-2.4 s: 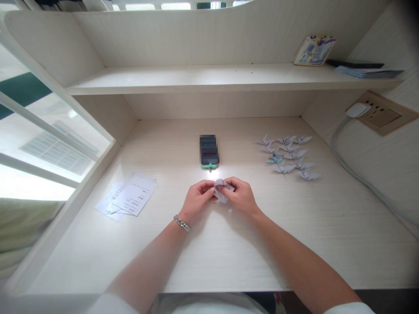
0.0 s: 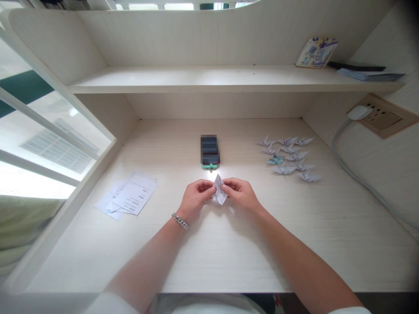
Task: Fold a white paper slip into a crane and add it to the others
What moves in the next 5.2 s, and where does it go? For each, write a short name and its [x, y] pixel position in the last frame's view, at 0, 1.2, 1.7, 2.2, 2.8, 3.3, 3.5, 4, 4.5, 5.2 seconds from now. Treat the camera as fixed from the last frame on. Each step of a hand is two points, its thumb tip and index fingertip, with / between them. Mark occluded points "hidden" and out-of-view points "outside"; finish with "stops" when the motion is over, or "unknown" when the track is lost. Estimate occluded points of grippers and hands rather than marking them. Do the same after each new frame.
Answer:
partly folded white paper slip: [219, 190] [219, 201] [220, 205] [219, 205] [219, 199] [219, 191] stops
left hand: [217, 190]/[216, 187] [221, 198]/[220, 199] [221, 201]/[220, 202] [221, 200]/[220, 202] [220, 194]/[218, 196] [219, 190]/[217, 189] [220, 191]/[218, 187] [222, 193]/[219, 184] stops

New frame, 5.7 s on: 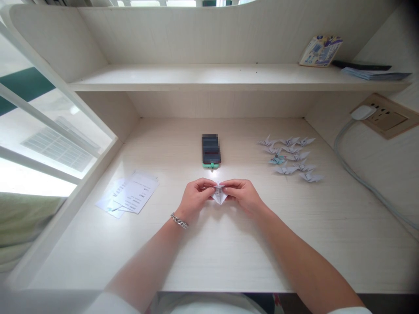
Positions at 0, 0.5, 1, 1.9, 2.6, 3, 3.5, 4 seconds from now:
partly folded white paper slip: [219, 193] [219, 194] [218, 188] [218, 185] [223, 193] [224, 193] [225, 193] [220, 183]
left hand: [215, 189]/[217, 187] [216, 190]/[219, 189] [221, 192]/[217, 183] [223, 192]/[220, 189] [222, 193]/[218, 199] [223, 195]/[221, 196] [222, 194]/[222, 196] [220, 191]/[220, 189]

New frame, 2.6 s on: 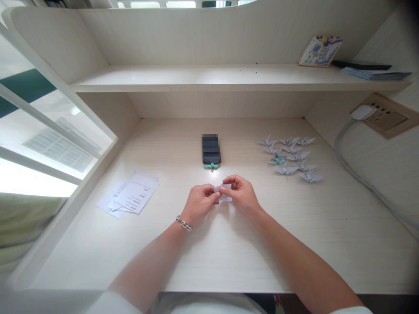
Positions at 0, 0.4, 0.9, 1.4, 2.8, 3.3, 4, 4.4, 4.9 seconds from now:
partly folded white paper slip: [223, 193] [224, 193] [225, 193] [220, 183] [222, 188] [220, 193] [219, 185] stops
left hand: [222, 193]/[219, 199] [223, 195]/[221, 197] [223, 194]/[223, 196] [220, 191]/[220, 189] [219, 201]/[221, 186] [219, 194]/[220, 193] [214, 186]/[213, 185] [216, 186]/[215, 182] [216, 186]/[215, 181]

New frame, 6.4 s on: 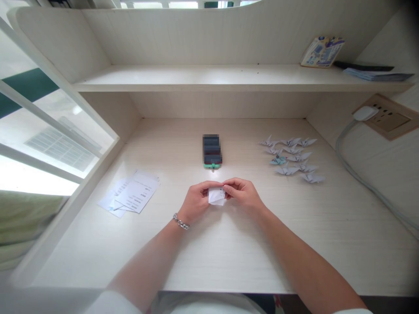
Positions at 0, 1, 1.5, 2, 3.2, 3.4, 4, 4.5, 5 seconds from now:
left hand: [222, 197]/[223, 186] [216, 185]/[220, 191] [219, 188]/[220, 186] [216, 193]/[218, 184] [219, 189]/[219, 186] [220, 191]/[221, 187] [222, 192]/[222, 182] [224, 197]/[222, 182] [224, 196]/[221, 180]

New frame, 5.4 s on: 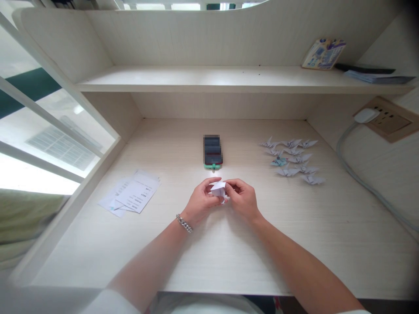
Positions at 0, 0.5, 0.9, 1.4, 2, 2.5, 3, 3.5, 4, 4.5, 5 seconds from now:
partly folded white paper slip: [219, 189] [219, 189] [219, 189] [218, 189] [218, 195] [219, 197] [220, 199] [217, 193] stops
left hand: [225, 199]/[221, 179] [224, 197]/[223, 180] [225, 197]/[222, 181] [225, 195]/[222, 181] [224, 192]/[223, 190] [224, 197]/[225, 197] [225, 199]/[226, 199] [218, 192]/[221, 185] [219, 195]/[221, 181] [221, 190]/[221, 189] [221, 188]/[220, 191]

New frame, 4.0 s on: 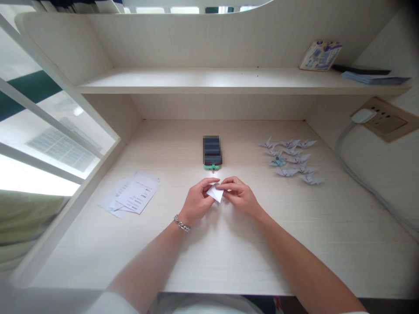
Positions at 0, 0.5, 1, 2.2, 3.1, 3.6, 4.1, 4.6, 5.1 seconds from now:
partly folded white paper slip: [216, 193] [218, 194] [218, 193] [220, 190] [220, 191] [223, 199] [223, 197] [222, 190] [222, 192]
left hand: [218, 195]/[220, 181] [220, 191]/[220, 189] [220, 188]/[220, 192] [218, 187]/[219, 188] [220, 189]/[221, 191] [226, 194]/[225, 198] [224, 194]/[224, 196] [222, 191]/[222, 187] [222, 191]/[221, 188]
right hand: [224, 193]/[217, 188] [222, 191]/[221, 189] [221, 190]/[221, 191] [223, 189]/[221, 190] [222, 189]/[220, 190] [224, 188]/[222, 187] [226, 184]/[222, 186] [224, 188]/[222, 188] [223, 189]/[222, 189]

